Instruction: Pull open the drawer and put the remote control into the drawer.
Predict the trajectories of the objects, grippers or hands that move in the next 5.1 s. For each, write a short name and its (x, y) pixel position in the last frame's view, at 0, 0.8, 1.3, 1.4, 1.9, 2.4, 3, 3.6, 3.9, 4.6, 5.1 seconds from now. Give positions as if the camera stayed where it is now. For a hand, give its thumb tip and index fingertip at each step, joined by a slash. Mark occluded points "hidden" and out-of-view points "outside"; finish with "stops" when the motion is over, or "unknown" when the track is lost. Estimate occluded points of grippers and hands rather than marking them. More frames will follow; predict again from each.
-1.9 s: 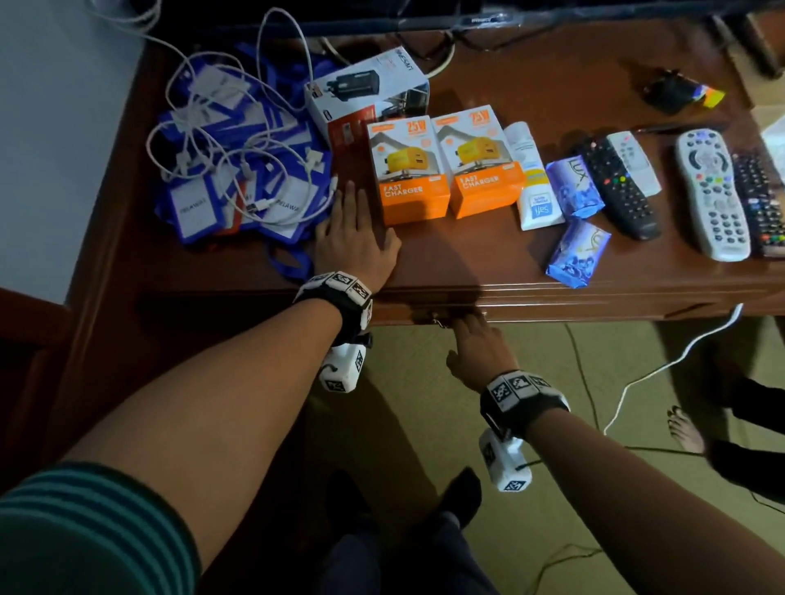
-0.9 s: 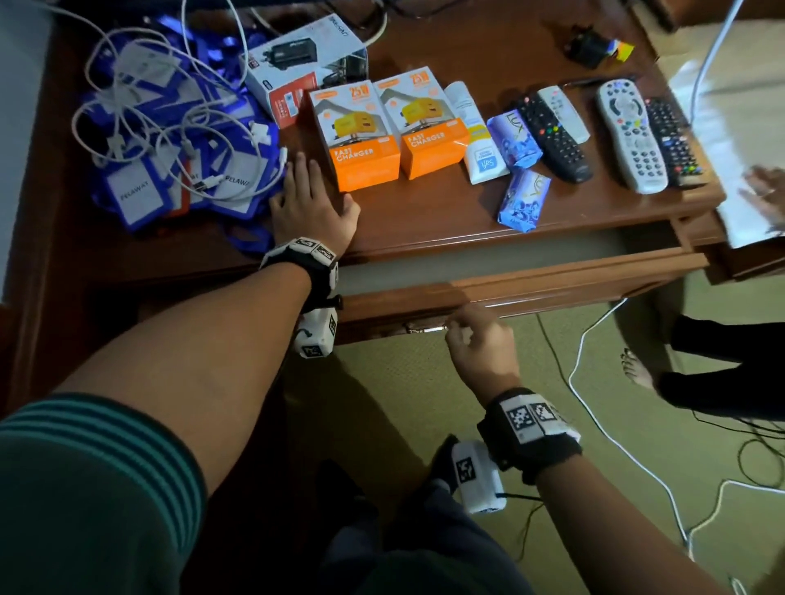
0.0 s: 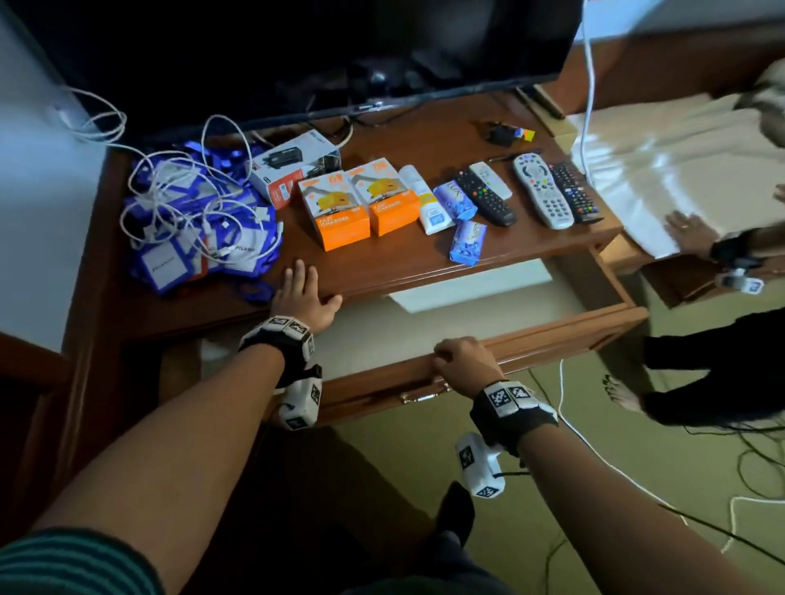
wooden drawer: (405, 341) (403, 412) (393, 406) stops
large white remote control: (542, 190) (542, 190) (542, 190) (542, 190) (542, 190) (540, 191) (551, 239) (541, 332) (525, 352) (534, 378) (553, 383)
black rectangular remote control: (575, 193) (575, 193) (575, 193) (575, 193) (575, 193) (574, 199) (596, 246) (583, 339) (575, 349) (566, 372) (583, 374)
left hand: (338, 296)/(310, 268) (332, 329)/(310, 272) (388, 338)/(391, 335) (431, 333)/(435, 331) (588, 232)/(585, 228) (574, 227)/(561, 203) (578, 281)/(555, 251) (561, 360)/(524, 333) (547, 381)/(510, 364) (560, 394)/(517, 373) (563, 390)/(530, 372)
right hand: (438, 357)/(435, 356) (478, 468)/(507, 493) (522, 390)/(526, 411) (533, 360)/(535, 376) (608, 227)/(603, 231) (584, 237)/(582, 211) (596, 285)/(608, 266) (574, 341)/(590, 347) (565, 361)/(586, 351) (553, 390)/(567, 374) (589, 385)/(596, 348)

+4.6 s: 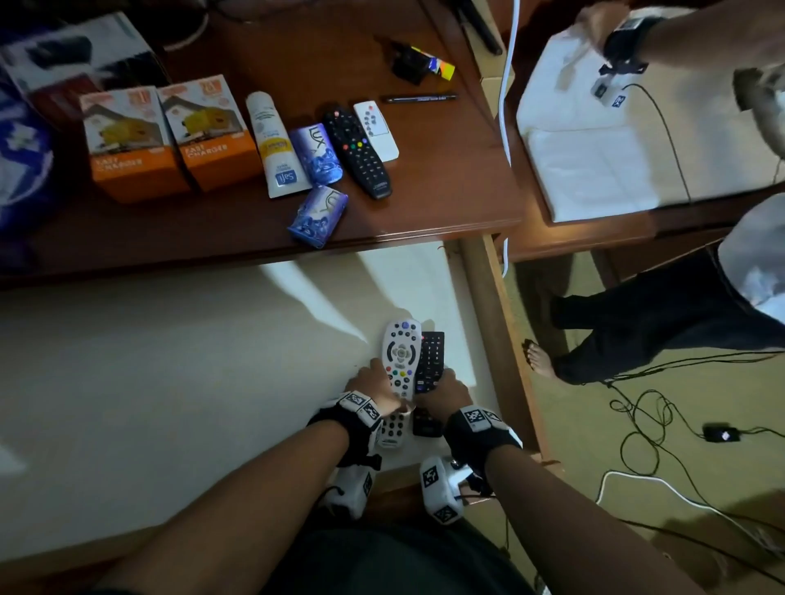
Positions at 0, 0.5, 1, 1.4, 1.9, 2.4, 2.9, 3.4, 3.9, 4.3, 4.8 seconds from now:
large white remote control: (399, 378) (414, 388) (420, 386) (412, 387) (423, 389) (446, 390) (456, 391) (454, 390) (451, 382) stops
black rectangular remote control: (429, 378) (444, 384) (449, 389) (453, 388) (462, 387) (485, 391) (494, 391) (491, 383) stops
small white remote control: (377, 131) (377, 131) (377, 131) (377, 131) (377, 131) (377, 131) (377, 131) (377, 131) (377, 131) (377, 131) (391, 148)
left hand: (414, 403)/(380, 371) (415, 401)/(390, 374) (429, 389)/(418, 327) (456, 423)/(471, 364) (418, 439)/(462, 377) (447, 440)/(481, 387) (456, 424)/(470, 356) (449, 398)/(450, 344) (418, 288)/(410, 263) (373, 191)/(367, 152) (394, 205)/(381, 165)
right hand: (407, 398)/(432, 379) (444, 398)/(466, 356) (494, 354)/(521, 327) (496, 343)/(503, 327) (499, 343)/(505, 326) (500, 343)/(507, 324) (505, 339)/(508, 326) (504, 340)/(508, 332) (437, 294)/(439, 266) (378, 193)/(386, 164) (411, 210)/(400, 169)

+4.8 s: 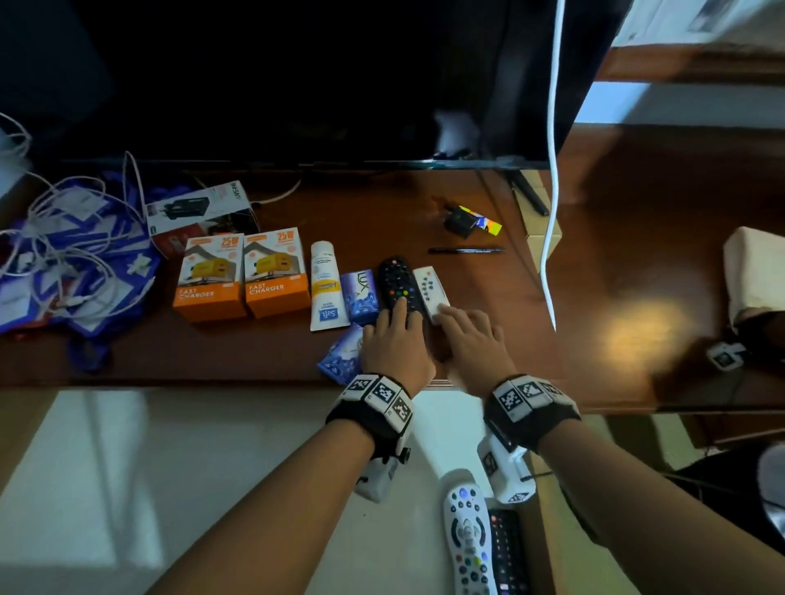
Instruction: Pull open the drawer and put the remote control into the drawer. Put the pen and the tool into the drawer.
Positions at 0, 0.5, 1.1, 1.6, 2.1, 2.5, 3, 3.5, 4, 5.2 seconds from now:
black rounded remote control: (399, 292) (424, 326) (409, 426) (382, 521) (366, 540) (364, 549) (375, 556) (384, 555) (401, 558) (401, 568)
small white remote control: (430, 294) (470, 336) (476, 367) (449, 541) (402, 582) (405, 585) outside stops
left hand: (423, 352)/(416, 312) (450, 352)/(429, 338) (445, 468)/(414, 446) (416, 562)/(389, 547) (388, 590)/(352, 551) outside/(354, 530) outside/(367, 521) outside/(364, 512) outside/(383, 513) (453, 504)/(428, 464)
right hand: (441, 357)/(434, 317) (460, 372)/(472, 364) (488, 405)/(502, 368) (452, 581)/(473, 525) outside/(407, 553) outside/(399, 557) (426, 573)/(424, 529) (538, 540)/(544, 517) (537, 536)/(542, 519) (512, 469)/(513, 439)

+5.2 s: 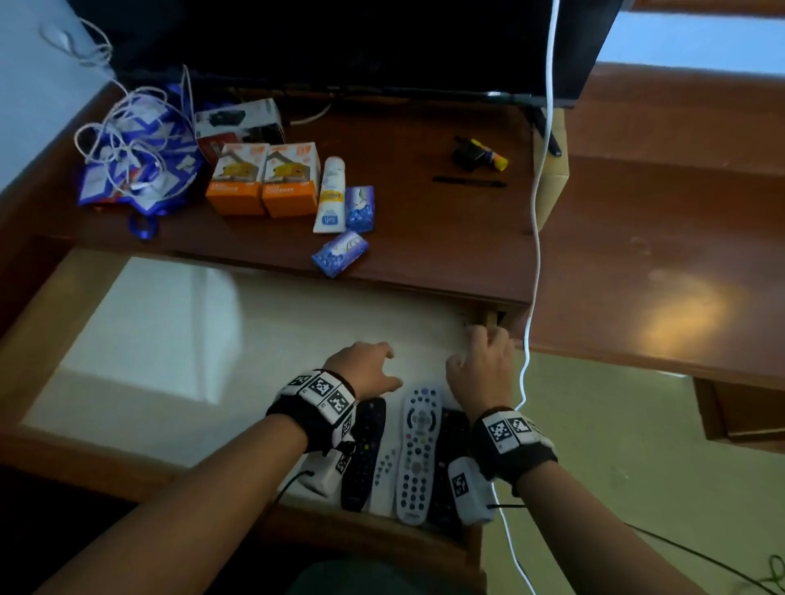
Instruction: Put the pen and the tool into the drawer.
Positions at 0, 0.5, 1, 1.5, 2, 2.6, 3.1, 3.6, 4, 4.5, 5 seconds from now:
black pen: (469, 182) (469, 182) (463, 189) (458, 196) (448, 240) (406, 303) (384, 345) (406, 338) (403, 350) (428, 338) (442, 331)
black plug adapter with yellow glue stick: (477, 155) (477, 155) (467, 153) (466, 163) (469, 208) (468, 268) (434, 364) (445, 353) (442, 349) (449, 358) (459, 355)
left hand: (403, 381)/(392, 353) (444, 202)/(441, 190) (453, 191)/(458, 168) (450, 196)/(450, 188) (428, 241)/(434, 237) (394, 331)/(390, 320) (376, 373)/(374, 364) (398, 357)/(397, 352) (401, 358)/(391, 348) (453, 358)/(422, 338) (459, 359)/(437, 349)
right hand: (461, 366)/(468, 344) (461, 232)/(469, 218) (463, 157)/(470, 131) (464, 169)/(461, 143) (469, 215)/(473, 192) (459, 277)/(479, 254) (414, 373)/(432, 355) (425, 361)/(445, 347) (442, 348)/(451, 340) (476, 367)/(486, 366) (479, 367)/(488, 366)

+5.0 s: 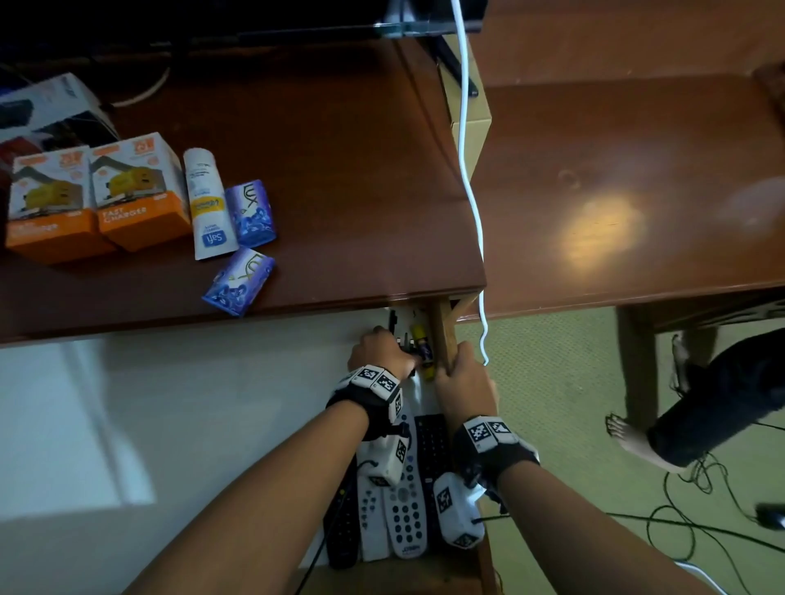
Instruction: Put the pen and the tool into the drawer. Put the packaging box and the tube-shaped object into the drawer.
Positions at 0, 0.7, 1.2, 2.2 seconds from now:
black pen: (392, 331) (403, 352) (420, 355) hidden
black plug adapter with yellow glue stick: (417, 350) (398, 349) (412, 350) hidden
left hand: (418, 359)/(392, 352) (411, 348)/(383, 346) (415, 359)/(393, 336) (268, 346)/(268, 337)
right hand: (443, 367)/(453, 363) (446, 364)/(455, 362) (444, 366)/(454, 365) (332, 313)/(352, 295)

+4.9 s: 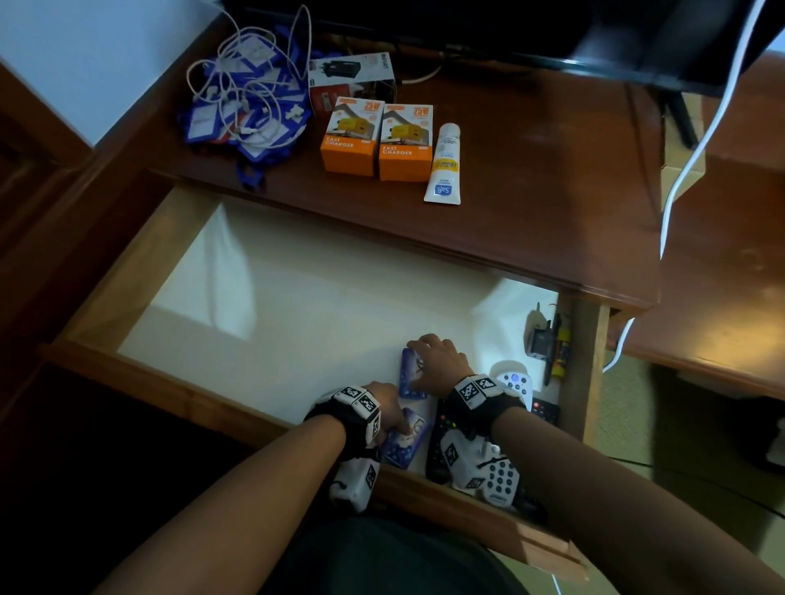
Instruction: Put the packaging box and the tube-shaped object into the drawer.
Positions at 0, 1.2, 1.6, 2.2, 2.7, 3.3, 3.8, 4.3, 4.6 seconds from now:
blue Lux soap box: (413, 373) (423, 389) stops
white tube with yellow band: (445, 164) (445, 164) (445, 164) (444, 165) (448, 193) (437, 252) (373, 359) (381, 372) (382, 389)
orange and white charger box: (406, 142) (406, 142) (406, 142) (406, 136) (416, 164) (372, 305) (337, 349) stops
left hand: (412, 429)/(391, 419) (405, 399)/(393, 390) (373, 295)/(375, 292) (408, 148)/(410, 114) (419, 192)/(431, 121) (354, 343)/(385, 262) (328, 386)/(350, 317) (323, 372)/(343, 309) (323, 375)/(344, 310)
right hand: (411, 383)/(408, 343) (436, 370)/(438, 355) (426, 256)/(430, 252) (419, 213)/(437, 178) (422, 232)/(443, 219) (414, 289)/(452, 264) (367, 381)/(392, 364) (375, 352)/(374, 316) (380, 366)/(382, 336)

